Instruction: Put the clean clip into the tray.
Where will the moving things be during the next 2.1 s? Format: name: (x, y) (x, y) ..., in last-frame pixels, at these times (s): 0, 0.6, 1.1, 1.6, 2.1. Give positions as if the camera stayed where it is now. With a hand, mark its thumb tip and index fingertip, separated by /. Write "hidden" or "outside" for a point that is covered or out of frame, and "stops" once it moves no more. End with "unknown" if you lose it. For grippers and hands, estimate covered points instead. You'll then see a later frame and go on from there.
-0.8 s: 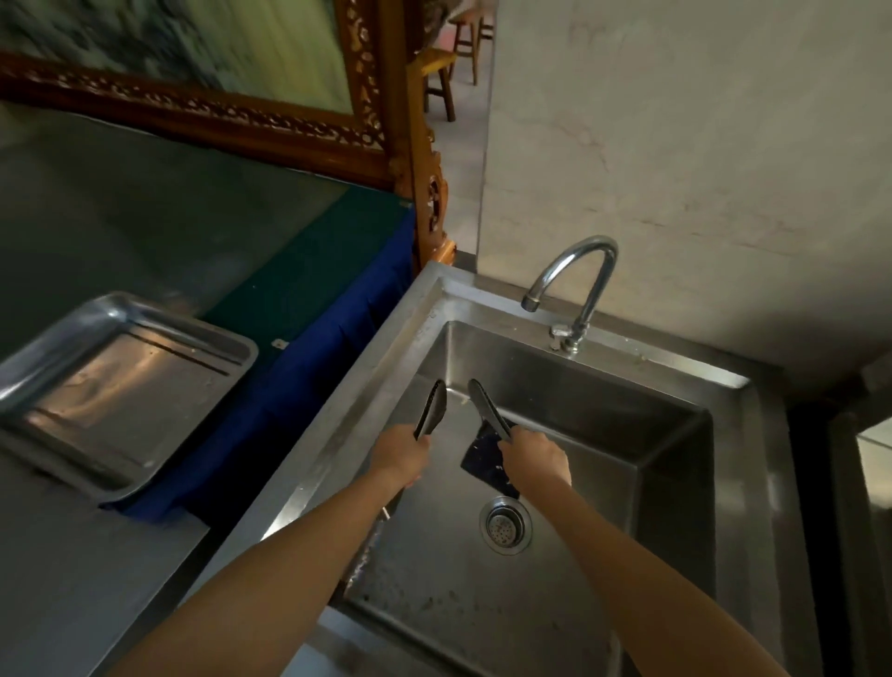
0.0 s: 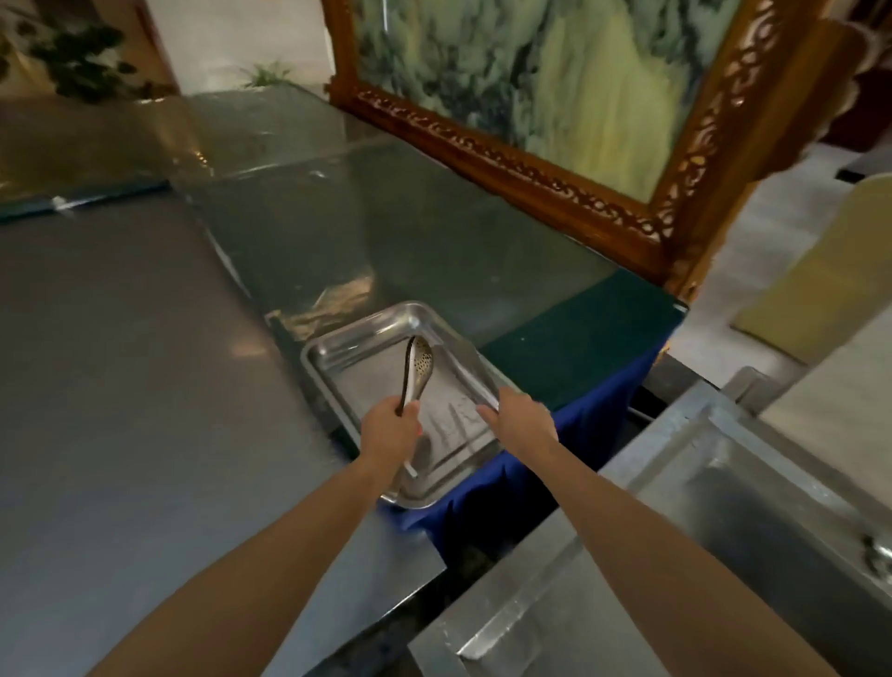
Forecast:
perforated steel tongs: (413, 398) (351, 403) (385, 389) (390, 418) (381, 427)
plain steel tongs: (478, 385) (438, 389) stops
left hand: (410, 402)/(419, 416) (358, 393)/(363, 410) (382, 373)/(412, 389) (368, 433)/(384, 434) (383, 445)/(383, 417)
right hand: (479, 403)/(503, 399) (452, 400)/(475, 387) (393, 415)/(390, 422) (414, 445)/(433, 438) (412, 462)/(439, 439)

